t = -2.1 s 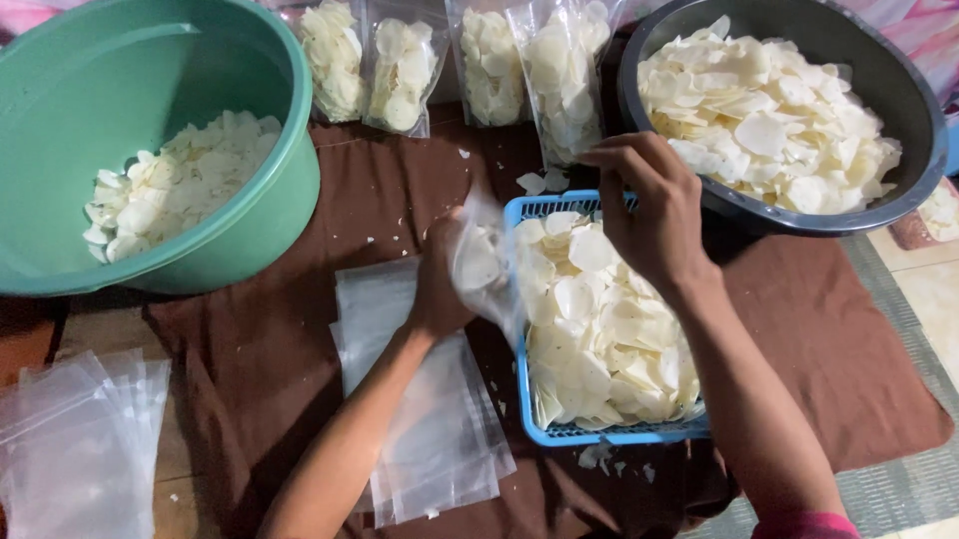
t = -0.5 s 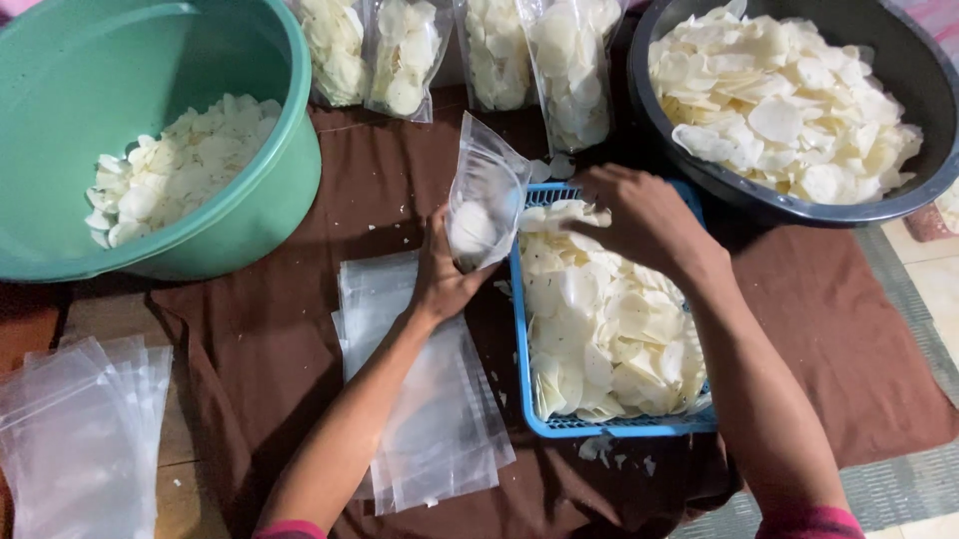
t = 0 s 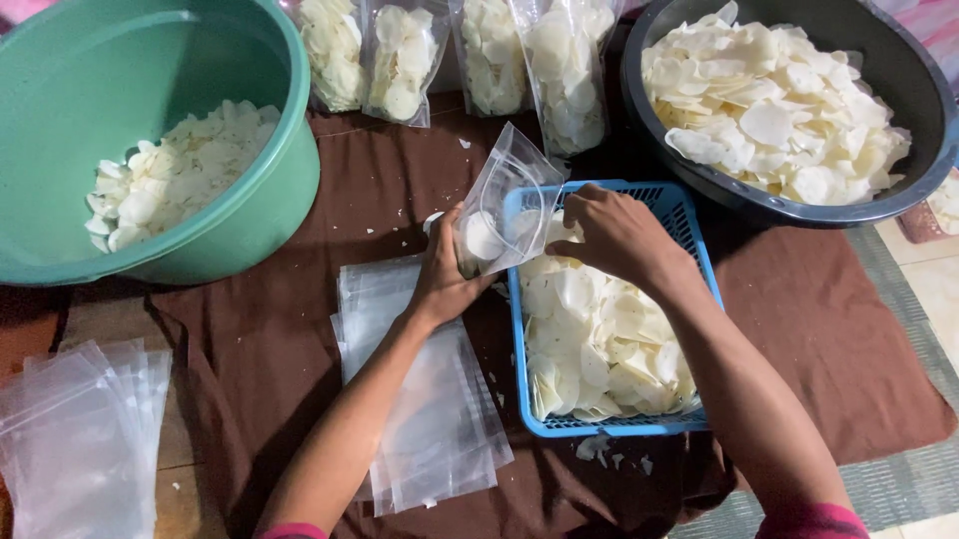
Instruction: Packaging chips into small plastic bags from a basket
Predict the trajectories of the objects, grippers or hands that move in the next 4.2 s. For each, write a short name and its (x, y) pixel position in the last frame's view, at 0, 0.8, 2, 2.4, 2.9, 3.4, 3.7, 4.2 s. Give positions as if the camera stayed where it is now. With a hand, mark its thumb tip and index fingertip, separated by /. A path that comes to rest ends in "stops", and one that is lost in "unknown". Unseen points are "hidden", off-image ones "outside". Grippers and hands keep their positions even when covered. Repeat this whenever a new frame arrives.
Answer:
right hand: (555, 248)/(572, 227) (572, 187)/(557, 120) (559, 199)/(551, 122) (570, 222)/(582, 203) (574, 197)/(584, 204) (571, 209)/(578, 204) (574, 197)/(585, 197) (558, 174)/(555, 167)

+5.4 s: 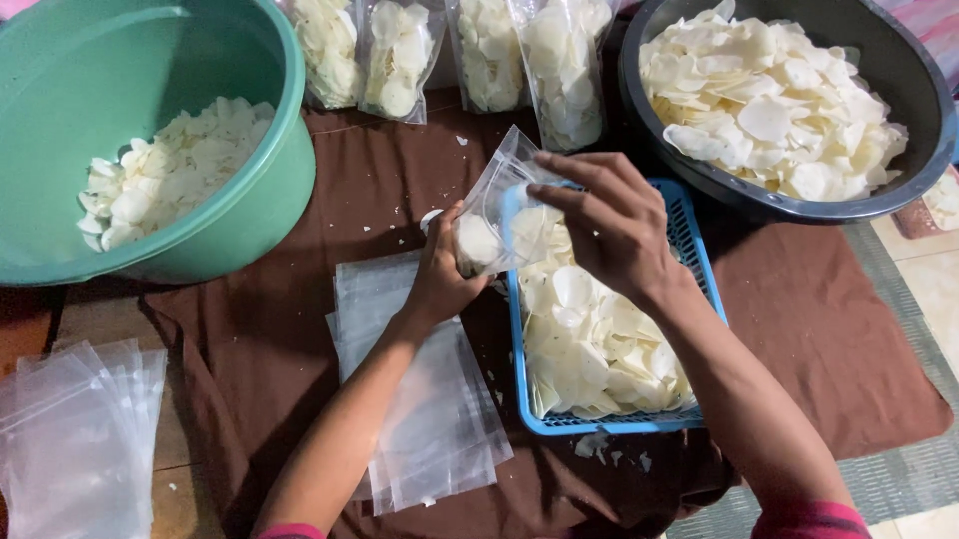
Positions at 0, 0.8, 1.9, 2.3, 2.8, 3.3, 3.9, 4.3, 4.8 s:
clear zip bag partly filled with chips: (503, 208) (493, 201) (483, 195) (485, 196) (488, 196) (489, 194) (495, 201) stops
pale round chip: hidden hidden hidden hidden hidden (574, 207) (573, 185) hidden hidden
right hand: (575, 182)/(535, 187) (583, 215)/(583, 214) (563, 202)/(562, 195) (548, 274)/(554, 241) (520, 283)/(529, 228) (565, 228)/(580, 214) (590, 173)/(583, 166) (577, 178)/(532, 181) (573, 243)/(589, 253)

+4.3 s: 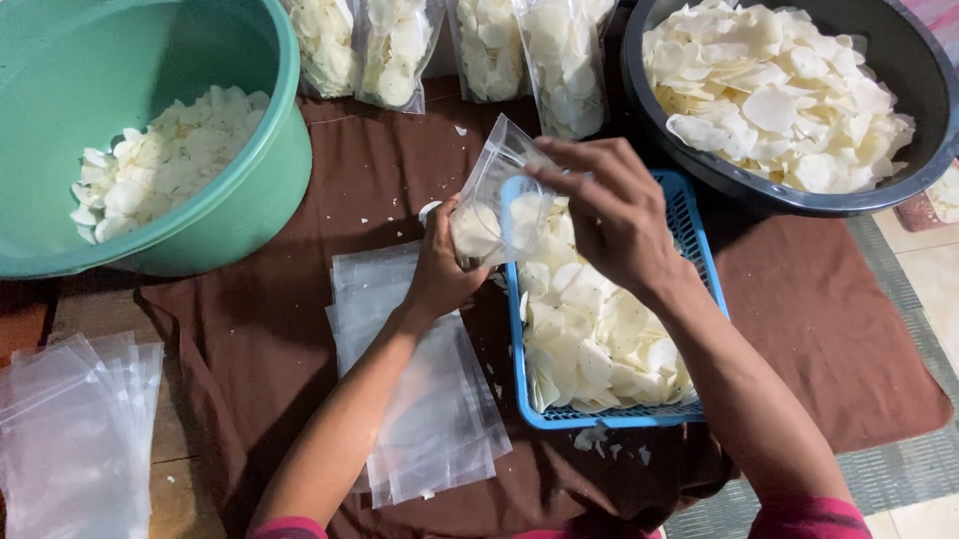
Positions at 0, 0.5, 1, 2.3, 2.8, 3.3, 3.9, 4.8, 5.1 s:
clear zip bag partly filled with chips: (499, 198) (500, 197) (499, 198) (501, 197) (477, 176) (491, 184) (497, 190) stops
right hand: (579, 168)/(533, 171) (576, 235)/(592, 244) (595, 155)/(570, 157) (594, 159)/(542, 143) (532, 227)/(544, 226) (571, 191)/(567, 180) (570, 165)/(550, 163) (570, 171)/(538, 156) (559, 212)/(558, 189)

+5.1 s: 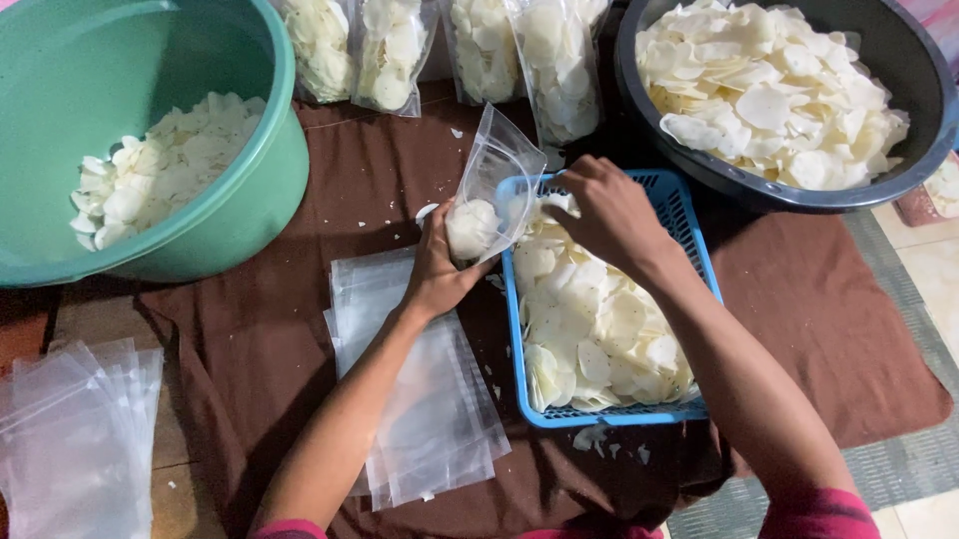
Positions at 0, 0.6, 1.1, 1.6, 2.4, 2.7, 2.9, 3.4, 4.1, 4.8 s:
pale round chip: hidden hidden hidden hidden hidden (575, 132) (570, 156) hidden hidden hidden
right hand: (556, 208)/(554, 185) (552, 175)/(557, 143) (537, 221)/(531, 206) (557, 187)/(553, 186) (528, 242)/(536, 209) (557, 162)/(582, 115) (547, 188)/(576, 107) (539, 216)/(543, 213) (571, 160)/(537, 152) (574, 208)/(577, 212)

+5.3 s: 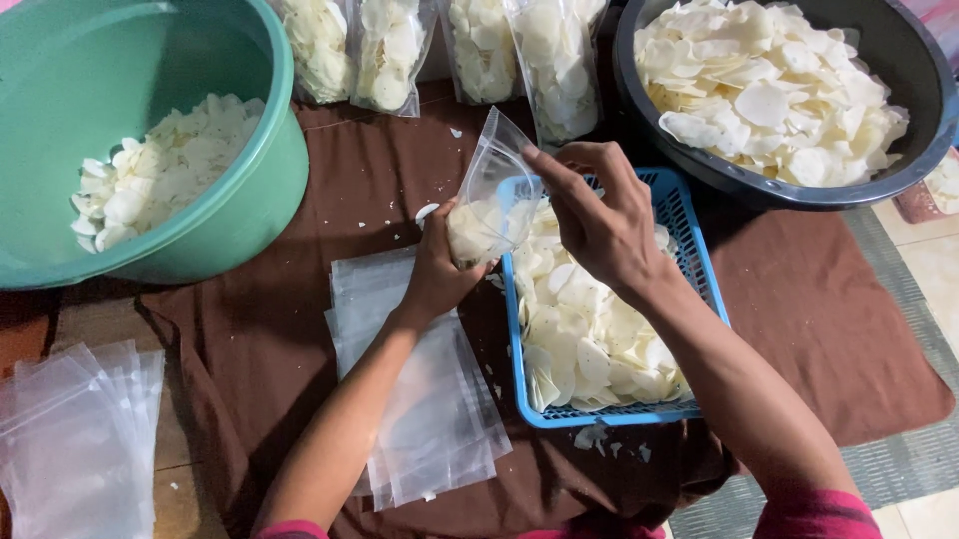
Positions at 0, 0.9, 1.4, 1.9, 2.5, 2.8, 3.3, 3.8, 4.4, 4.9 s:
clear zip bag partly filled with chips: (494, 192) (487, 188) (497, 198) (497, 199) (499, 197) (499, 200) (498, 196) (499, 199) (485, 186) (477, 182)
right hand: (557, 168)/(531, 149) (558, 219)/(565, 175) (543, 192)/(555, 111) (557, 213)/(558, 210) (605, 148)/(593, 145) (575, 159)/(538, 146) (563, 221)/(564, 218) (594, 144)/(578, 144) (572, 155)/(554, 144) (534, 220)/(535, 219)

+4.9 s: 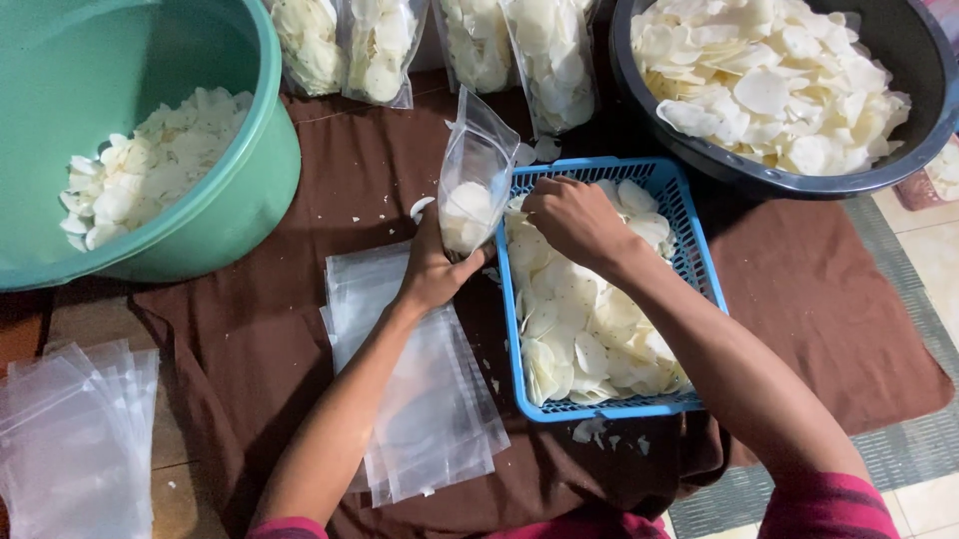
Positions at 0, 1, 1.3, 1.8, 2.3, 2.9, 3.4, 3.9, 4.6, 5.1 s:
right hand: (533, 214)/(534, 212) (556, 157)/(539, 139) (550, 227)/(543, 225) (543, 194)/(540, 197) (554, 158)/(517, 143) (548, 205)/(551, 207) (559, 168)/(558, 166) (553, 161)/(523, 135) (524, 252)/(522, 240) (561, 168)/(565, 126)

